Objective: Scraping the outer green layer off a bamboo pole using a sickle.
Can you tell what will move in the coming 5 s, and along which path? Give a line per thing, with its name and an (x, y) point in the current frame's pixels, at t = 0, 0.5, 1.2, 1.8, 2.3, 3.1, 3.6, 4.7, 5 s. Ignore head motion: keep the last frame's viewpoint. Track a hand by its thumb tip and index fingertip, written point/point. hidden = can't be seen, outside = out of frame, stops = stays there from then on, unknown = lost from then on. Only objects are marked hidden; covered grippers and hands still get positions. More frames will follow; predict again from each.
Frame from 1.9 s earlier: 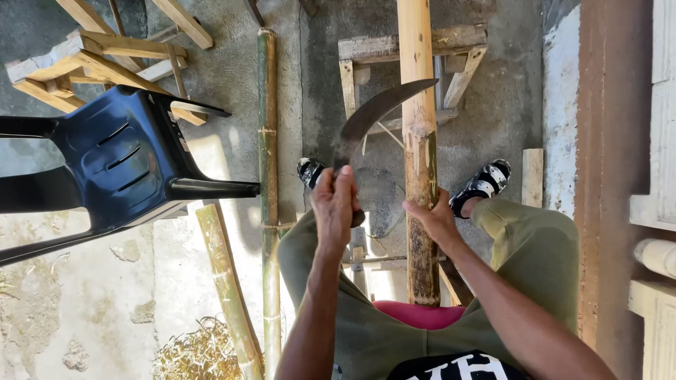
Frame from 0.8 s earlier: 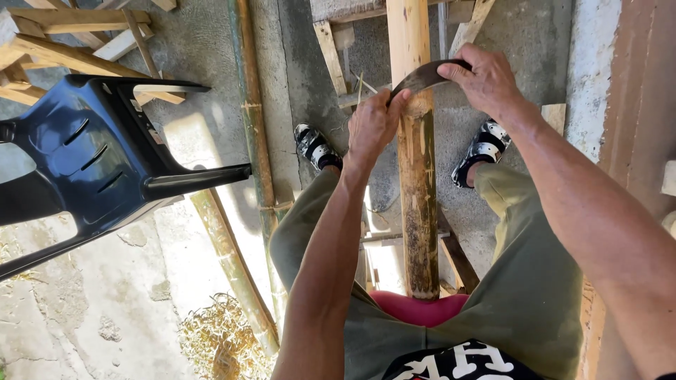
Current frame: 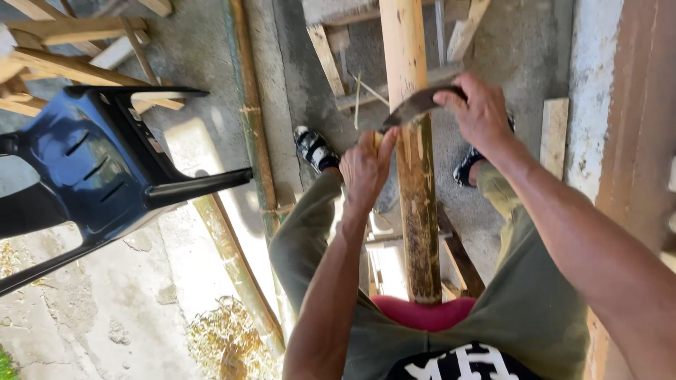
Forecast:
curved sickle: (406, 110) (407, 124) (401, 148) (360, 168) (365, 158) (368, 160) (363, 192) (363, 158) (364, 167)
left hand: (393, 126)/(378, 143) (392, 150)/(385, 167) (392, 175)/(381, 190) (370, 171)/(376, 187) (374, 169)/(378, 186) (379, 168)/(381, 184) (372, 202)/(378, 216) (373, 163)/(377, 183) (374, 173)/(378, 192)
right hand: (438, 92)/(448, 94) (434, 107)/(446, 111) (430, 133)/(442, 133) (334, 135)/(363, 142) (345, 124)/(369, 140) (347, 119)/(370, 137) (345, 157)/(369, 173) (342, 119)/(366, 138) (343, 128)/(366, 146)

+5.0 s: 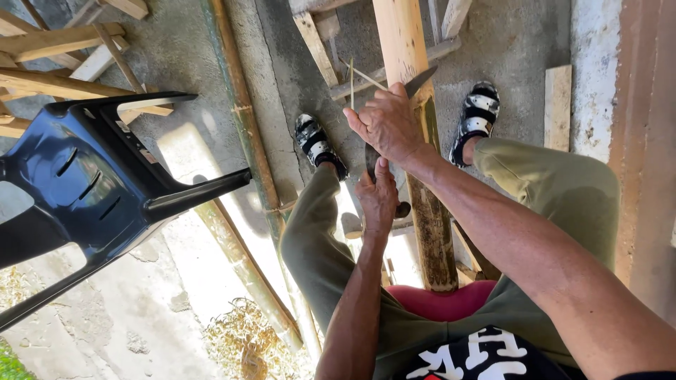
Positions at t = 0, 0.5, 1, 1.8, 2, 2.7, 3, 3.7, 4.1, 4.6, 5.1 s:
curved sickle: (371, 155) (360, 189) (371, 150) (375, 141) (376, 179) (371, 140) (371, 163) (369, 146) (371, 159) (371, 151) (380, 212)
left hand: (383, 160)/(388, 178) (370, 195)/(379, 216) (383, 154)/(388, 171) (384, 145)/(389, 158) (382, 190)/(389, 204) (381, 142)/(388, 162) (381, 167)/(389, 186) (381, 148)/(386, 166) (384, 164)/(391, 181) (383, 153)/(390, 175) (386, 208)/(393, 223)
right hand: (344, 115)/(371, 132) (331, 157)/(363, 171) (343, 111)/(371, 128) (350, 96)/(374, 115) (357, 142)/(378, 157) (346, 103)/(369, 117) (347, 127)/(366, 140) (342, 111)/(368, 128) (342, 126)/(369, 140) (343, 114)/(372, 133) (365, 182)/(387, 197)

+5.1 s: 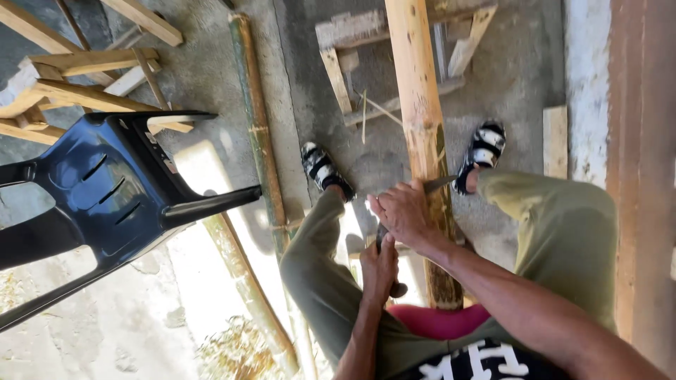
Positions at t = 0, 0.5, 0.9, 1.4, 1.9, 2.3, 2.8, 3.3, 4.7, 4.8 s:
curved sickle: (381, 230) (382, 166) (376, 228) (405, 93) (409, 150) (403, 116) (402, 105) (405, 113) (405, 121) (409, 127)
left hand: (388, 227)/(394, 243) (393, 171)/(397, 187) (382, 235)/(387, 251) (399, 111)/(389, 127) (398, 170)/(393, 186) (391, 133)/(387, 146) (390, 120)/(380, 142) (394, 130)/(385, 143) (393, 133)/(382, 149) (397, 137)/(378, 157)
right hand: (368, 200)/(388, 215) (362, 128)/(384, 147) (365, 206)/(380, 216) (450, 78)/(464, 81) (447, 134)/(458, 141) (441, 98)/(459, 101) (446, 88)/(461, 94) (449, 102)/(465, 107) (450, 121)/(459, 125) (451, 127)/(461, 131)

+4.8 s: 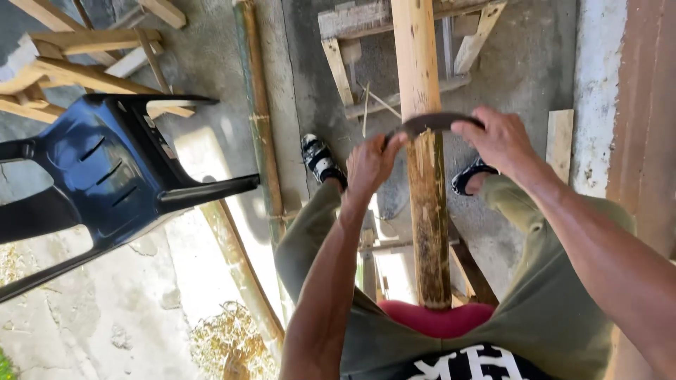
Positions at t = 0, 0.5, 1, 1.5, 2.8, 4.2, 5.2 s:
curved sickle: (416, 125) (413, 203) (414, 83) (423, 154) (418, 213) (411, 122) (410, 118)
left hand: (404, 134)/(384, 153) (393, 212)/(384, 210) (392, 105)/(382, 121) (416, 161)/(397, 173) (413, 226)/(397, 228) (399, 131)/(386, 140) (399, 129)/(385, 136)
right hand: (460, 127)/(469, 132) (464, 208)/(473, 217) (457, 87)/(463, 83) (458, 162)/(464, 162) (452, 217)/(462, 221) (438, 126)/(449, 125) (437, 124)/(449, 122)

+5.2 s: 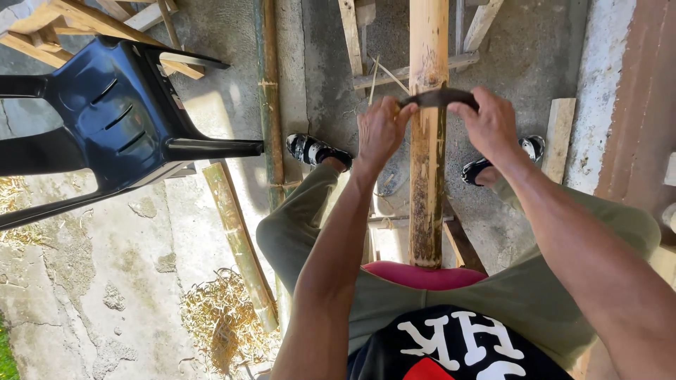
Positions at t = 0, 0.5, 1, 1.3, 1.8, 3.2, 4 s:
curved sickle: (427, 98) (426, 157) (427, 104) (427, 95) (421, 213) (421, 92) (417, 195)
left hand: (414, 108)/(399, 115) (417, 165)/(401, 170) (414, 114)/(400, 121) (414, 105)/(401, 111) (406, 217)/(398, 213) (409, 102)/(397, 103) (401, 200)/(391, 195)
right hand: (452, 104)/(463, 105) (456, 159)/(465, 168) (452, 110)/(464, 112) (450, 102)/(467, 102) (448, 226)/(457, 233) (451, 97)/(470, 101) (444, 212)/(458, 218)

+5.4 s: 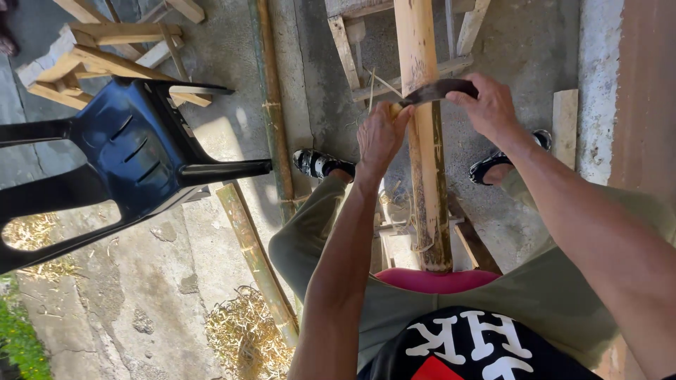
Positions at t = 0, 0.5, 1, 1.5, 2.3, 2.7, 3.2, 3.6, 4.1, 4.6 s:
curved sickle: (423, 94) (421, 108) (427, 232) (429, 90) (428, 228) (427, 87) (419, 192) (414, 191) (420, 245) (264, 178)
left hand: (411, 109)/(395, 116) (409, 123)/(393, 123) (417, 239)/(400, 237) (417, 102)/(398, 103) (419, 237)/(403, 231) (413, 101)/(394, 106) (409, 205)/(394, 203) (401, 202)/(389, 205) (407, 251)/(395, 249) (310, 217)/(302, 218)
right hand: (449, 96)/(460, 91) (442, 111)/(459, 109) (451, 245)/(459, 247) (444, 92)/(458, 90) (446, 236)/(460, 241) (446, 93)/(455, 88) (440, 196)/(452, 199) (437, 195)/(448, 202) (441, 253)/(456, 255) (554, 156)/(531, 156)

